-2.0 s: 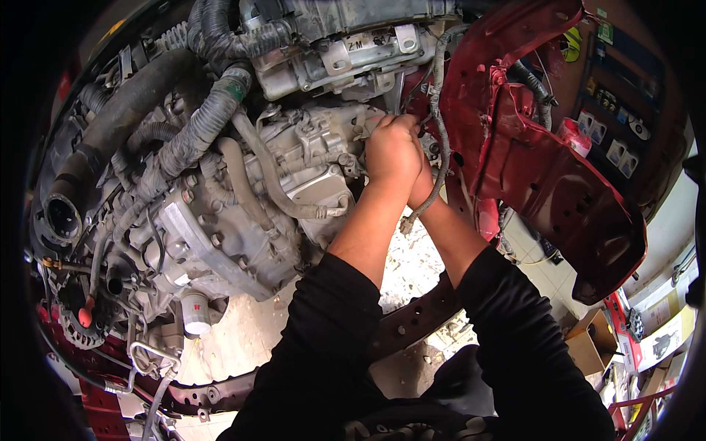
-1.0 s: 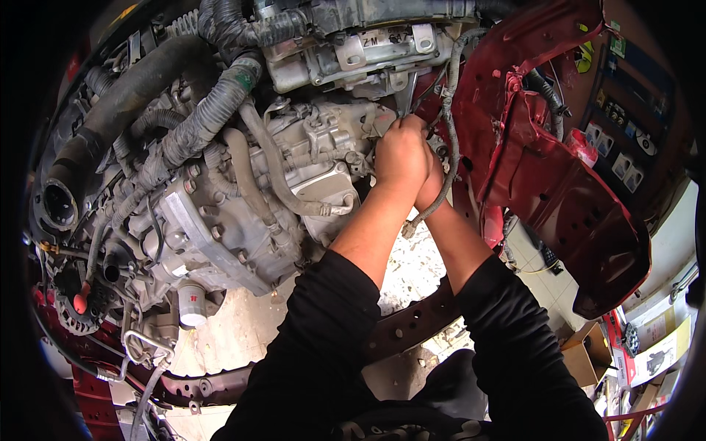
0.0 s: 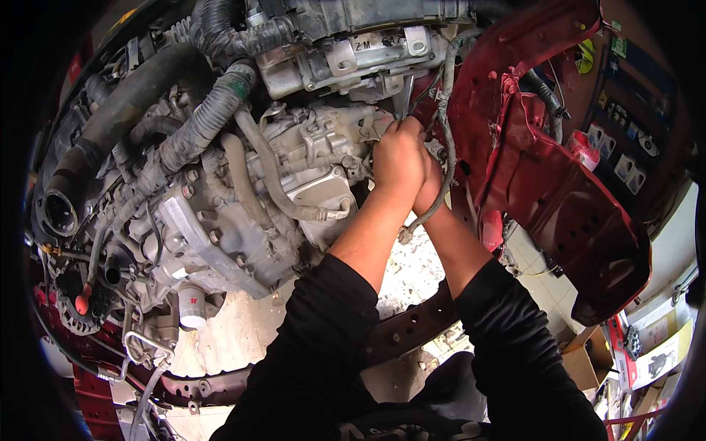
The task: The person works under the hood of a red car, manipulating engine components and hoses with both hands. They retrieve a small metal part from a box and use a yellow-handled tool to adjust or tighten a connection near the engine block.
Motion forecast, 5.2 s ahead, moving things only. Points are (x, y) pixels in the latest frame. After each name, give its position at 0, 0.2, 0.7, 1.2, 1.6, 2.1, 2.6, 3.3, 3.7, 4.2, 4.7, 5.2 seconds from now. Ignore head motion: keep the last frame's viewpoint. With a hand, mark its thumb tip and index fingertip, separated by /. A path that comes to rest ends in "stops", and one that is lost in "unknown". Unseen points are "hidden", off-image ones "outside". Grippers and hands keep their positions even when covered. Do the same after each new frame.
left hand: (418, 133)/(419, 131) (417, 133)/(417, 128) (418, 133)/(418, 128) (411, 137)/(408, 131) (410, 137)/(406, 130) (398, 131)/(395, 126) (395, 135)/(394, 129) (399, 126)/(397, 125) (399, 131)/(396, 127) (406, 121)/(390, 127) (401, 133)/(397, 130) (400, 133)/(398, 128)
right hand: (395, 155)/(397, 139) (395, 152)/(397, 140) (401, 147)/(397, 140) (396, 144)/(394, 136) (387, 146)/(398, 133) (387, 147)/(390, 147) (385, 146)/(390, 143) (376, 151)/(388, 133) (381, 147)/(387, 134) (378, 146)/(385, 131) (386, 142)/(389, 125) (391, 137)/(386, 136)

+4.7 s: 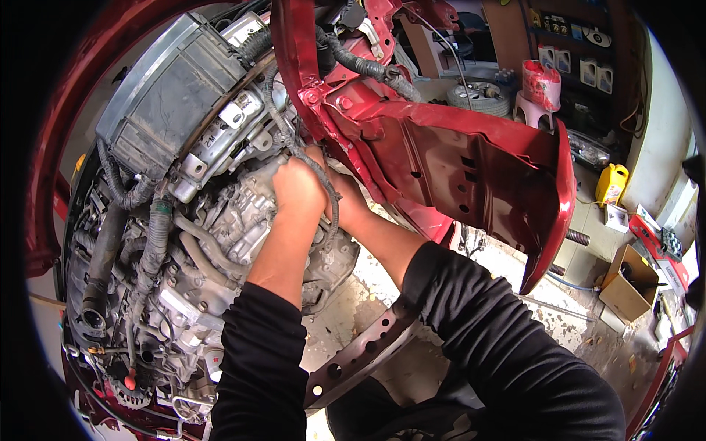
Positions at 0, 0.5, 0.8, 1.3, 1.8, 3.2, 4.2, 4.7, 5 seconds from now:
small metal bolt: hidden hidden hidden (328, 354) hidden outside hidden hidden hidden
left hand: (315, 164)/(312, 163) (316, 164)/(312, 161) (313, 176)/(307, 168) (346, 353)/(339, 344) (345, 356)/(347, 343) outside/(592, 437) unknown
right hand: (304, 179)/(306, 162) (305, 174)/(311, 171) (311, 182)/(315, 177) (329, 204)/(348, 188) (358, 300)/(361, 282) unknown

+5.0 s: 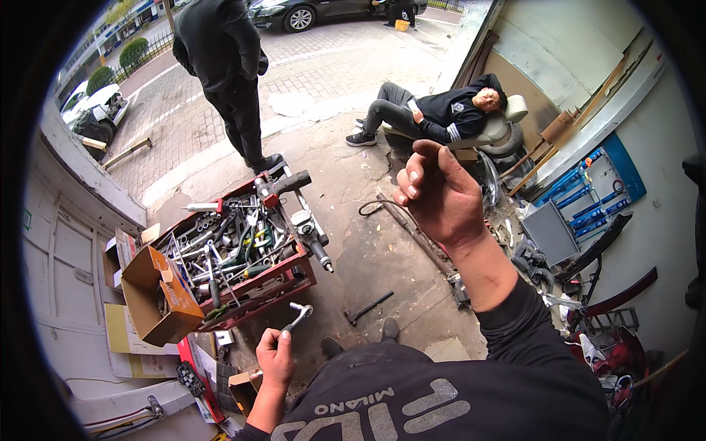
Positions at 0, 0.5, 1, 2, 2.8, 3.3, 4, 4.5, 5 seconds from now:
ratchet wrench with socket: (293, 323) (311, 291) (350, 315) (340, 332) (338, 326) (357, 341) (434, 416) outside outside
left hand: (286, 332)/(284, 344) (304, 330)/(306, 335) (316, 320)/(305, 306) (320, 307)/(334, 328) (312, 309)/(325, 328) (342, 345)/(353, 344) (430, 427)/(434, 421) outside outside
right hand: (456, 140)/(423, 135) (354, 220)/(341, 234) (346, 278)/(329, 293) (352, 340)/(346, 336) (353, 331)/(349, 317) (372, 329)/(367, 321) (440, 407)/(430, 408) (472, 438)/(466, 439) outside

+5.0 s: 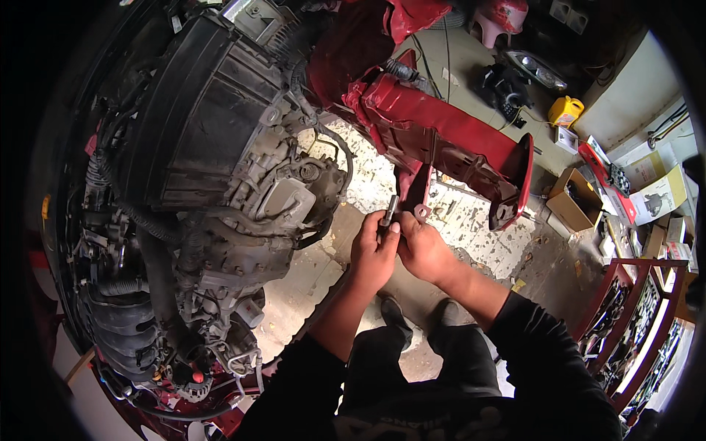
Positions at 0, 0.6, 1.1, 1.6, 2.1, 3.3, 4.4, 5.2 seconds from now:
ratchet wrench with socket: (390, 218) (330, 138) (324, 127) (326, 125) (343, 127) (441, 319) (603, 375) (601, 384)
left hand: (392, 227)/(386, 217) (320, 133)/(316, 125) (328, 132)/(312, 122) (320, 131)/(325, 119) (335, 130)/(338, 119) (441, 320)/(447, 314) (560, 315)/(552, 309) (681, 290)/(692, 285)
right hand: (396, 238)/(398, 222) (337, 150)/(328, 139) (326, 140)/(323, 129) (329, 133)/(331, 122) (348, 154)/(349, 145) (433, 337)/(440, 326) (599, 382)/(597, 379) (602, 385)/(596, 389)

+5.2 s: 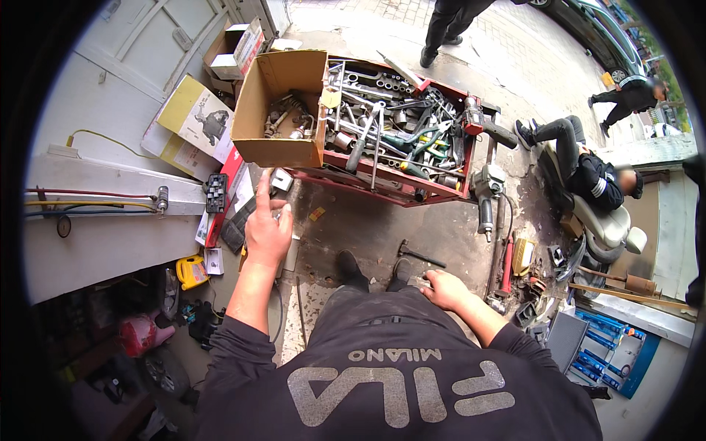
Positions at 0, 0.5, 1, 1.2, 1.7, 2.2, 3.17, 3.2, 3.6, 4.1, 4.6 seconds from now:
ratchet wrench with socket: (421, 283) (432, 292) (412, 254) (408, 236) (360, 156) hidden hidden hidden hidden hidden hidden
orange and brown cardboard box: (281, 109) (266, 112) (192, 162) (184, 165) (255, 111) (271, 110) (269, 110) (269, 110) (274, 105) stops
yellow-handled pliers: (432, 148) (432, 148) (432, 148) (432, 148) (432, 148) (432, 148) (452, 133) (458, 128) (428, 108) (435, 81) (338, 263)
left hand: (287, 214)/(268, 179) (272, 160)/(262, 155) (201, 223)/(189, 220) (195, 226)/(181, 225) (262, 162)/(251, 156) (291, 158)/(276, 150) (292, 155)/(275, 147) (291, 155)/(275, 148) (302, 147)/(287, 141) (302, 196)/(285, 168) (331, 263)/(328, 257)
right hand: (422, 290)/(428, 278) (426, 302)/(433, 292) (415, 265)/(420, 255) (405, 228)/(408, 218) (351, 161)/(360, 156) (418, 185)/(420, 177) (442, 150)/(449, 139) (445, 144)/(452, 133) (432, 130)/(436, 117) (425, 92)/(420, 83) (336, 269)/(329, 276)

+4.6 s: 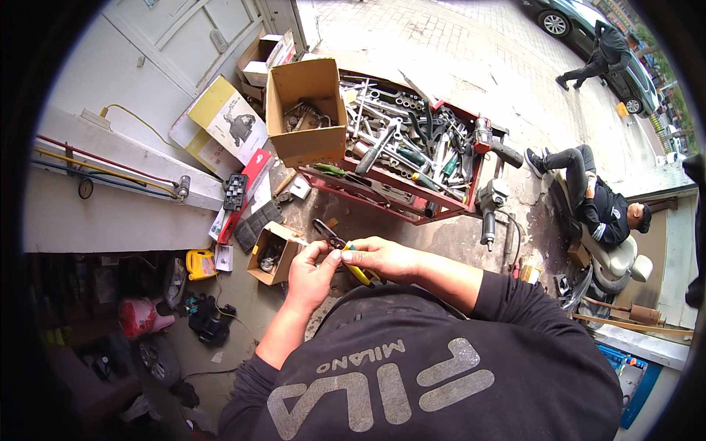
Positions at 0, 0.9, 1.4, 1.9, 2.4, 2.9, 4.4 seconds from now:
yellow-handled pliers: (345, 252) (379, 375) outside outside hidden hidden (385, 393)
left hand: (339, 252)/(337, 248) (370, 368)/(372, 366) outside outside outside (437, 436)/(439, 432) (433, 437)/(439, 432)
right hand: (344, 255)/(336, 264) (391, 375)/(382, 374) outside outside (378, 413)/(361, 400) outside/(342, 432) (390, 403)/(378, 389)

